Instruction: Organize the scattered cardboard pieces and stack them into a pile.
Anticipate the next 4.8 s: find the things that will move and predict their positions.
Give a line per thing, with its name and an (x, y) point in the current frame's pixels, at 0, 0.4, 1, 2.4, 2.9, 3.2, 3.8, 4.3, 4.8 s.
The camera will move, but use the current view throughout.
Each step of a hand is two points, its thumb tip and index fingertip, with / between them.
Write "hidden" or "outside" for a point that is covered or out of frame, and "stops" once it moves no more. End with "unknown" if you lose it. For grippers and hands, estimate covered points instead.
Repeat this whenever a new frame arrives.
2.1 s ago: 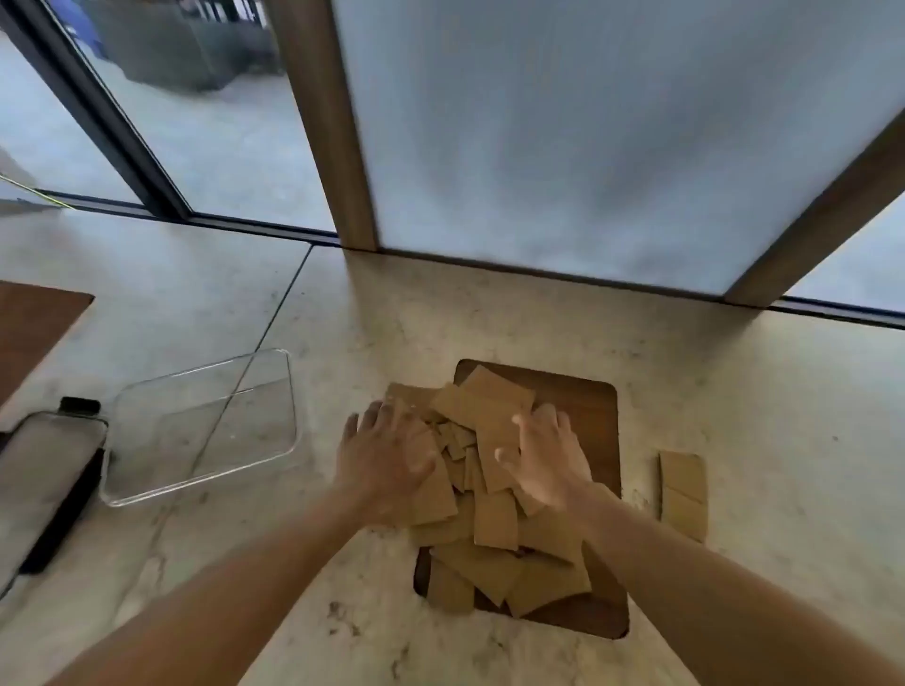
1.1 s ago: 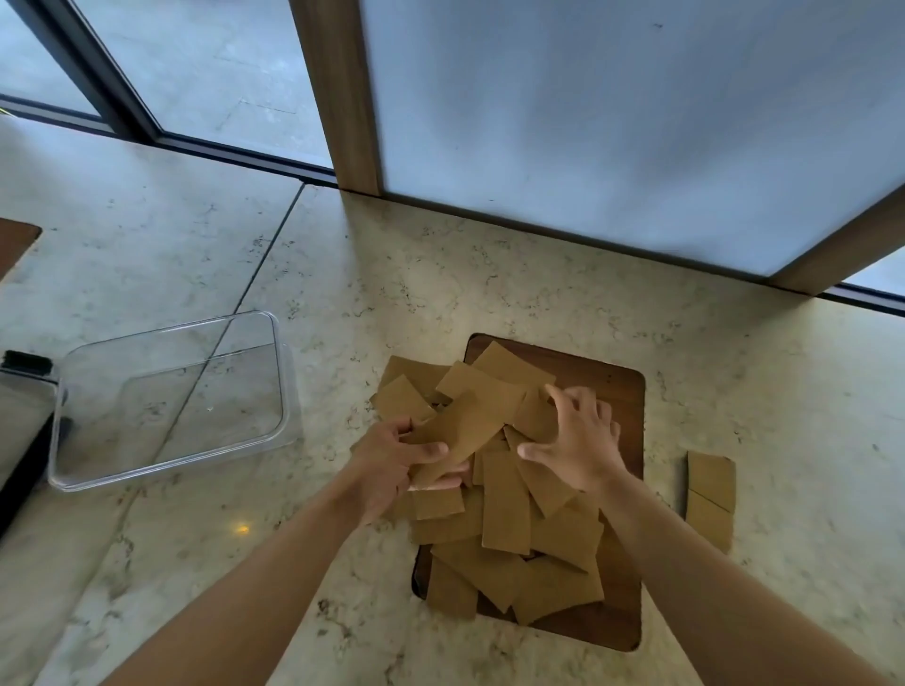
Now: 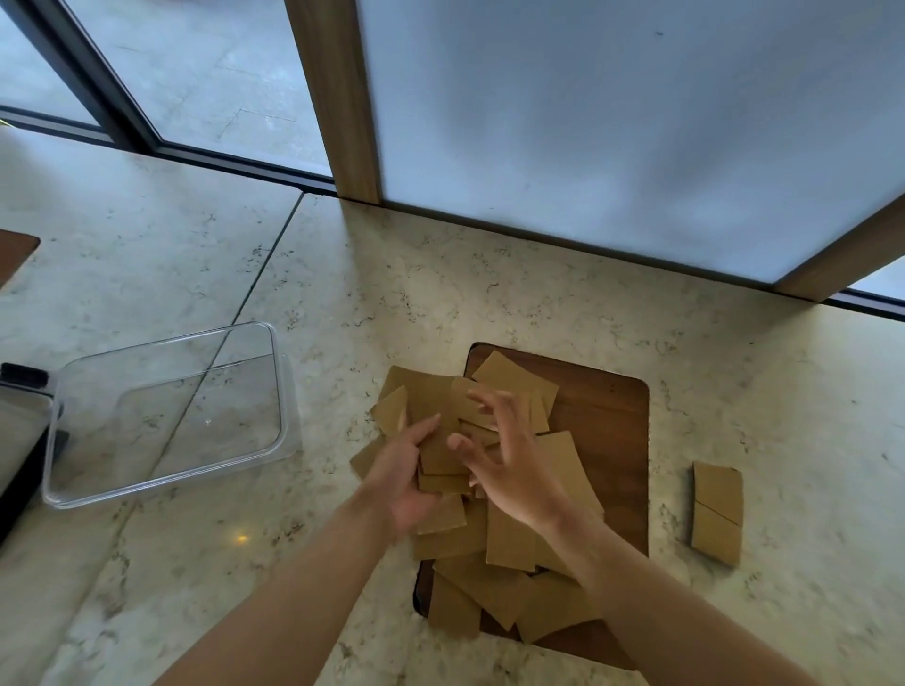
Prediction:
stack of brown cardboard sleeves: (443, 453) (425, 429) (478, 502) (474, 646) (432, 621) (432, 599) (329, 578) (334, 578) (357, 576)
left hand: (446, 419)/(466, 423) (440, 437)/(411, 373) (502, 420)/(529, 448) (519, 615)/(505, 583) (450, 567)/(451, 546) (475, 540)/(454, 519) (344, 510)/(338, 509) (330, 518)/(339, 496) (330, 497)/(394, 514)
right hand: (449, 437)/(459, 395) (483, 402)/(505, 376) (487, 449)/(487, 418) (537, 566)/(532, 531) (505, 527)/(557, 521) (500, 534)/(487, 546) (484, 502)/(493, 510) (419, 529)/(448, 481) (425, 538)/(412, 545)

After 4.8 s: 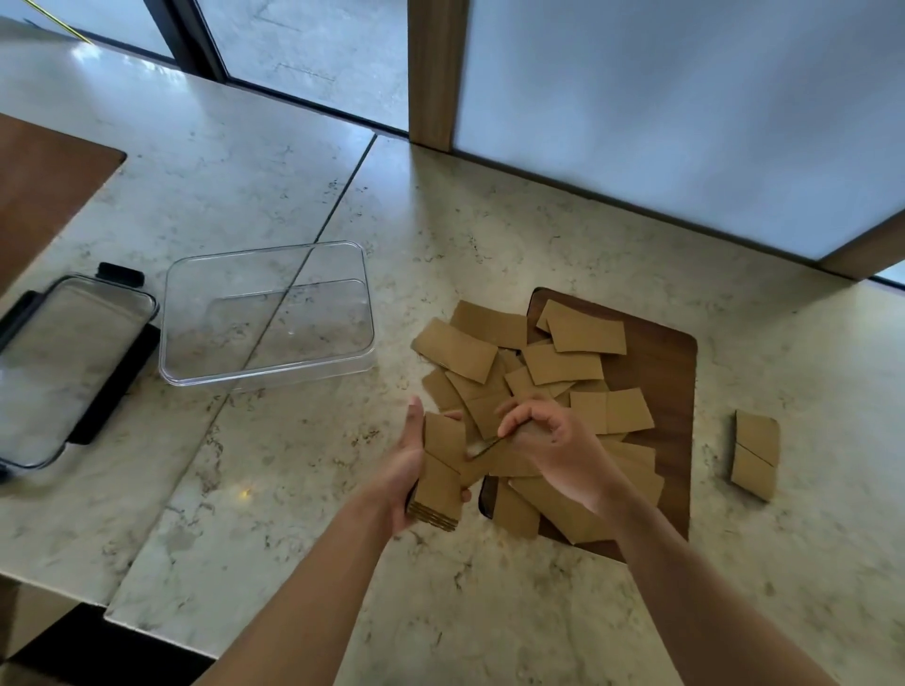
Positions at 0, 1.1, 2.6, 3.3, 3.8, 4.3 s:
stack of brown cardboard sleeves: (440, 471) (444, 493) (432, 405) (443, 411) (448, 414) (425, 397)
brown cardboard sleeve: (489, 324) (489, 324) (489, 324) (489, 324) (482, 325) (544, 300)
brown cardboard sleeve: (454, 349) (454, 349) (454, 349) (476, 409) hidden hidden
left hand: (421, 397)/(469, 424) (441, 430)/(458, 450) (423, 360)/(456, 367) (433, 342)/(460, 359) (470, 388)/(468, 370) (428, 351)/(423, 339)
right hand: (508, 439)/(501, 440) (514, 454)/(529, 437) (470, 361)/(454, 368) (482, 383)/(476, 375) (492, 334)/(492, 321) (544, 282)/(538, 299)

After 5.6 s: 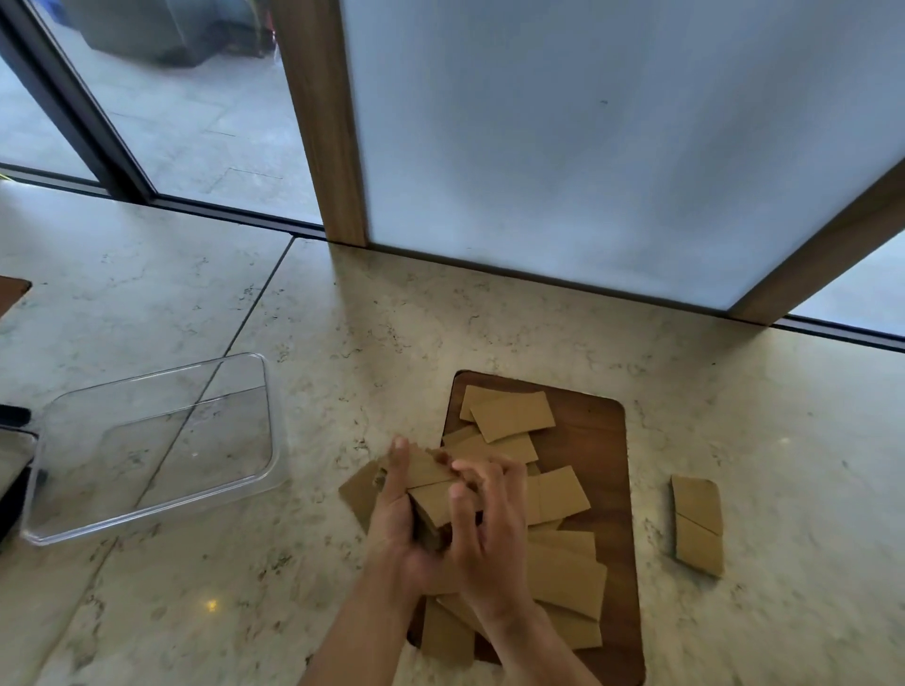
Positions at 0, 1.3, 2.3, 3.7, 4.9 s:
stack of brown cardboard sleeves: (428, 492) (433, 463) (446, 479) (484, 532) (520, 584)
left hand: (421, 437)/(466, 458) (443, 424)/(427, 418) (452, 448)/(440, 419) (519, 512)/(500, 496) (546, 607)/(522, 528)
right hand: (458, 479)/(453, 462) (517, 420)/(540, 391) (529, 423)/(565, 402) (502, 504)/(504, 515) (533, 654)/(528, 609)

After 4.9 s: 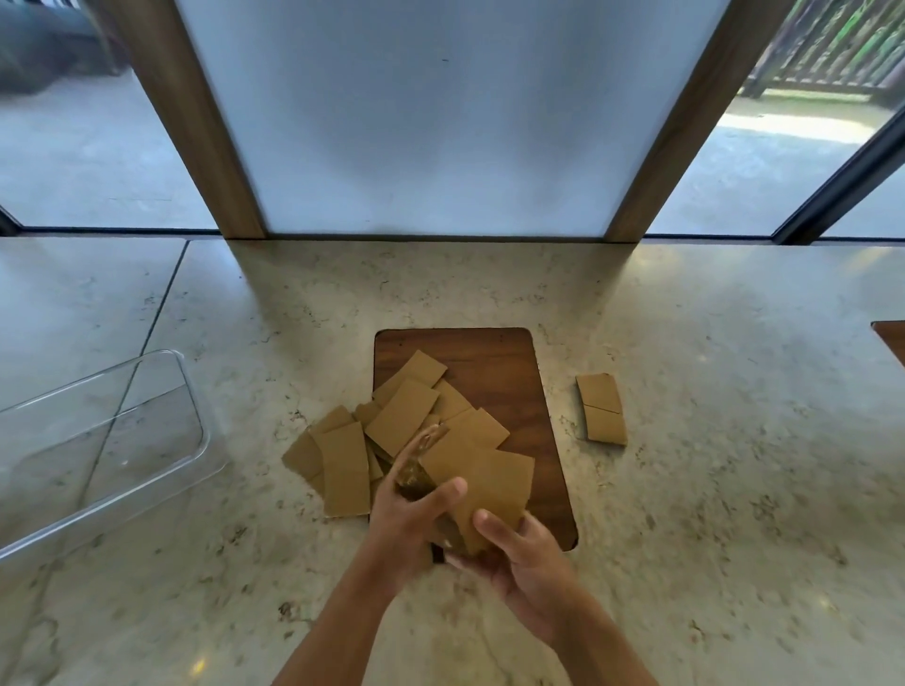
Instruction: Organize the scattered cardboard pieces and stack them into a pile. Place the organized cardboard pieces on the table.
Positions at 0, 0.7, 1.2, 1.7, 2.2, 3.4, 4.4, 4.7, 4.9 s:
stack of brown cardboard sleeves: (450, 474) (528, 423) (534, 423) stops
left hand: (468, 479)/(444, 431) (506, 395)/(508, 390) (504, 397)/(520, 400) (501, 400)/(512, 389) (504, 399)/(513, 389) (512, 409)/(521, 403) stops
right hand: (466, 521)/(466, 500) (567, 411)/(565, 398) (569, 407)/(553, 396) (561, 414)/(559, 396) (564, 413)/(561, 396) (587, 461)/(581, 439) (667, 489)/(671, 489) (664, 486)/(677, 470) (657, 475)/(678, 453)

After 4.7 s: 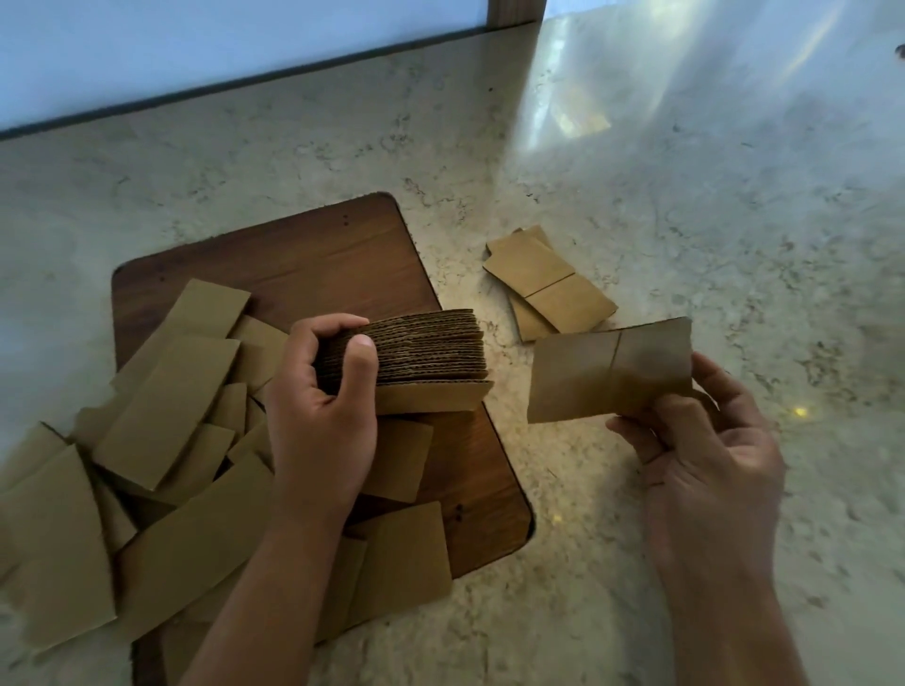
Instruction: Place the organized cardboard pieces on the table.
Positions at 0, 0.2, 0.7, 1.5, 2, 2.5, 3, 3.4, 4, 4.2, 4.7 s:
stack of brown cardboard sleeves: (410, 359) (411, 360) (381, 353) (398, 359) (389, 357) (566, 208) (559, 248) (555, 250) (554, 225) (559, 213) (550, 270)
brown cardboard sleeve: (611, 371) (592, 387) (401, 408) hidden hidden hidden hidden hidden hidden hidden hidden
left hand: (361, 334)/(368, 321) (359, 334)/(368, 326) (294, 324)/(358, 314) (328, 337)/(363, 310) (351, 326)/(370, 326) (339, 191)/(357, 176) (513, 207)/(458, 194) (507, 229)/(443, 230) (496, 198)/(472, 191) (556, 193)/(464, 176) (574, 306)/(481, 250)
right hand: (666, 389)/(685, 354) (651, 377)/(682, 322) (386, 409)/(387, 372) (406, 394)/(486, 287) (406, 393)/(381, 313) (533, 241)/(563, 199) (551, 242)/(553, 229) (554, 235)/(570, 214) (581, 225)/(550, 230) (618, 166)/(578, 179) (502, 180)/(520, 231)

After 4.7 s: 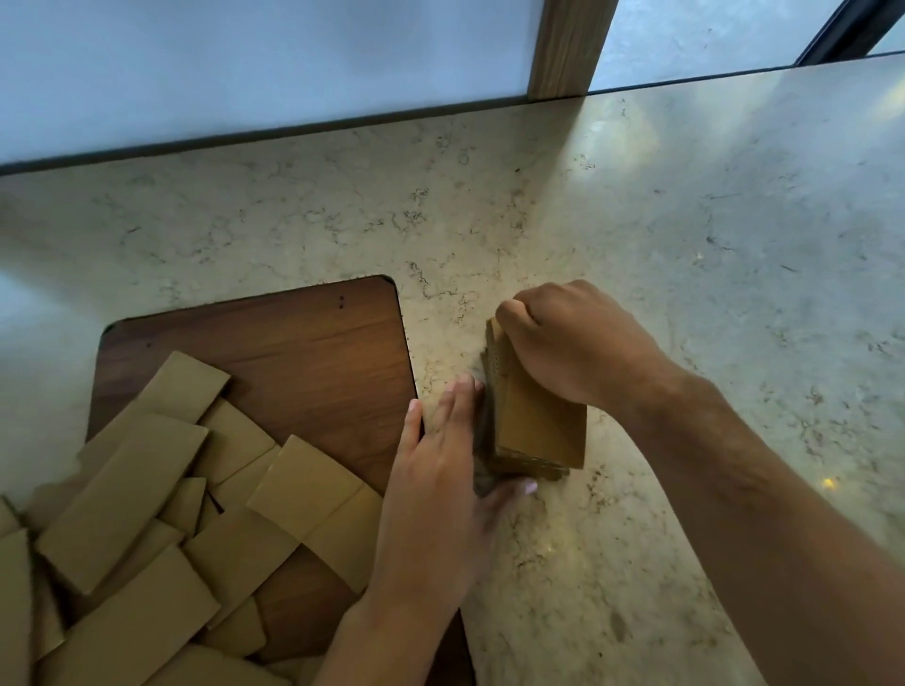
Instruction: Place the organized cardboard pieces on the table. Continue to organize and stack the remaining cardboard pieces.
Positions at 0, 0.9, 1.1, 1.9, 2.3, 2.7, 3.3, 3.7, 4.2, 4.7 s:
small bundle of brown cardboard sleeves: (318, 509) (318, 509) (318, 509) (318, 509) (301, 496) (160, 576) outside outside outside outside
brown cardboard sleeve: hidden hidden hidden (102, 656) (102, 656) (102, 656) (102, 656) (89, 662) outside hidden
brown cardboard sleeve: hidden hidden hidden hidden hidden (247, 670) (247, 670) (247, 670) (223, 650) (195, 627)
left hand: (554, 463)/(471, 366) (534, 460)/(490, 376) (568, 502)/(474, 365) (572, 507)/(468, 345) (304, 540)/(281, 443) (74, 588)/(160, 592) outside outside outside outside/(44, 632)
right hand: (503, 297)/(516, 349) (516, 331)/(514, 359) (514, 312)/(512, 348) (520, 272)/(524, 300) (287, 482)/(333, 447) (201, 511)/(167, 575) (261, 433)/(275, 415) (44, 648)/(190, 531) outside (177, 624)/(158, 632)

